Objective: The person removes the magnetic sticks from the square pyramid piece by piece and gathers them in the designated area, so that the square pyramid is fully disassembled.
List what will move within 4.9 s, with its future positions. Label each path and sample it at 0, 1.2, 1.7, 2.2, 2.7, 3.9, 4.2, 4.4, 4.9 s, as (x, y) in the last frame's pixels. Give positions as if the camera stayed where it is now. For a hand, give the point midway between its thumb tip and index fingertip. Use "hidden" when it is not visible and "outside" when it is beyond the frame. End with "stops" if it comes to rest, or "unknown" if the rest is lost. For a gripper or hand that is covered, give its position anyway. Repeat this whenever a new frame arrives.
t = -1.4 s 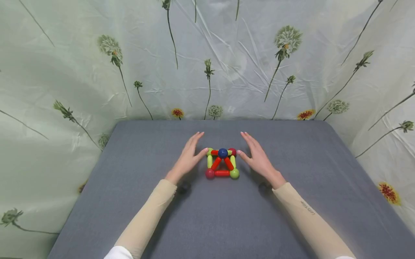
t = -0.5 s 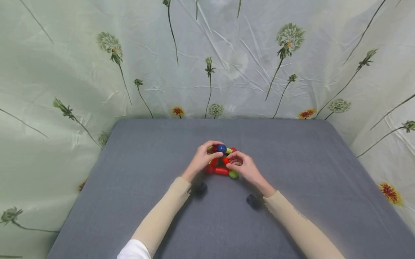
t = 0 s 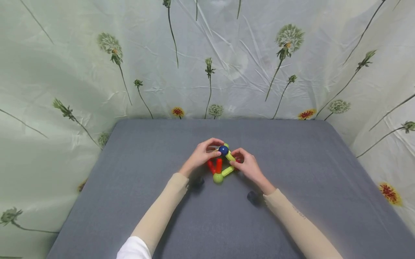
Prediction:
blue magnetic ball: (223, 150) (224, 154) (221, 155) (222, 154) (224, 153) (224, 159) (223, 151) (217, 143) (217, 141)
red magnetic ball: hidden (229, 151) (231, 156) (236, 160) (232, 174) (232, 181) stops
green magnetic ball: (218, 178) hidden (210, 154) hidden hidden hidden hidden (233, 157) (233, 157)
red magnetic ball: (238, 163) (213, 178) (208, 177) (206, 175) hidden hidden hidden (208, 156) (208, 156)
green magnetic ball: (226, 145) (236, 173) (234, 179) (229, 183) (208, 181) stops
lime green magnetic stick: (230, 157) (216, 167) (214, 167) (212, 166) (214, 155) stops
red magnetic stick: (219, 165) (215, 153) (214, 155) hidden hidden hidden (229, 160) stops
red magnetic stick: hidden (230, 163) (226, 169) (224, 173) (210, 169) stops
red magnetic stick: (210, 161) hidden hidden (230, 157) (228, 163) (228, 171) stops
red magnetic stick: (212, 168) hidden hidden hidden hidden (232, 170) stops
lime green magnetic stick: (228, 171) (209, 167) (208, 167) (212, 153) hidden hidden (221, 158) stops
lime green magnetic stick: hidden (224, 175) (221, 178) (217, 178) (205, 169) (207, 167) stops
lime green magnetic stick: hidden (232, 157) (232, 164) (232, 172) (220, 177) stops
left hand: (222, 149) (225, 154) (221, 156) (222, 154) (224, 154) (224, 159) (222, 151) (216, 143) (216, 140)
right hand: (229, 159) (229, 164) (227, 168) (226, 160) (226, 166) (227, 161) (227, 162) (229, 159) (230, 158)

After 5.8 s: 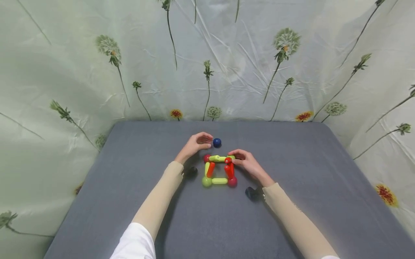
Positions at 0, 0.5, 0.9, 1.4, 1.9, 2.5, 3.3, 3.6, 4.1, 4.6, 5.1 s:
lime green magnetic stick: (214, 158) (215, 156) (203, 145) (184, 145) stops
red magnetic stick: (228, 160) (228, 160) (228, 160) (228, 160) (228, 160) (220, 155) (184, 151) stops
red magnetic stick: (211, 170) (211, 170) (211, 170) (211, 170) (211, 170) (211, 170) (211, 170) (211, 170) (210, 168) (204, 160) (184, 155)
left hand: (210, 142) (215, 157) (203, 146) (183, 145) (217, 153) (214, 154) (176, 151) (176, 149) (210, 166) (198, 159) (176, 155)

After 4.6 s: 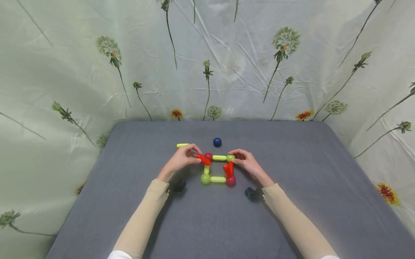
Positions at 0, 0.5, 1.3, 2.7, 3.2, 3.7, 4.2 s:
red magnetic ball: (208, 156) (208, 156) (208, 156) (208, 156) (208, 158) (207, 146) (208, 144)
red magnetic stick: (204, 159) (184, 154) stops
red magnetic stick: (227, 170) (227, 170) (227, 171) (182, 155) stops
left hand: (198, 158) (177, 155) (226, 171) (190, 154) (208, 160) (208, 147) (207, 141)

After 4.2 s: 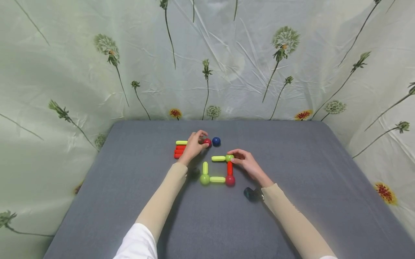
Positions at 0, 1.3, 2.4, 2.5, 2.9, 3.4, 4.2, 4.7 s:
green magnetic ball: (205, 179) (205, 179) (205, 179) (205, 179) (205, 179) (207, 180) (205, 151) (205, 151)
lime green magnetic stick: (219, 158) (184, 159) hidden hidden (182, 159) stops
lime green magnetic stick: (205, 168) (205, 168) (203, 163) (195, 163) (181, 164) stops
left hand: (206, 140) (178, 161) (197, 163) (190, 163) (174, 165) (205, 183) (204, 152) (219, 178)

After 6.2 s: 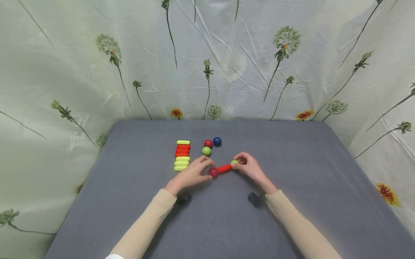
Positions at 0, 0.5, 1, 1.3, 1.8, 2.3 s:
red magnetic ball: (213, 173) (214, 165) (223, 150) stops
red magnetic stick: (224, 169) (226, 169) (225, 169) (225, 169) (226, 168) (202, 168)
left hand: (210, 174) (216, 166) (222, 150) (222, 150) (226, 170) (200, 169)

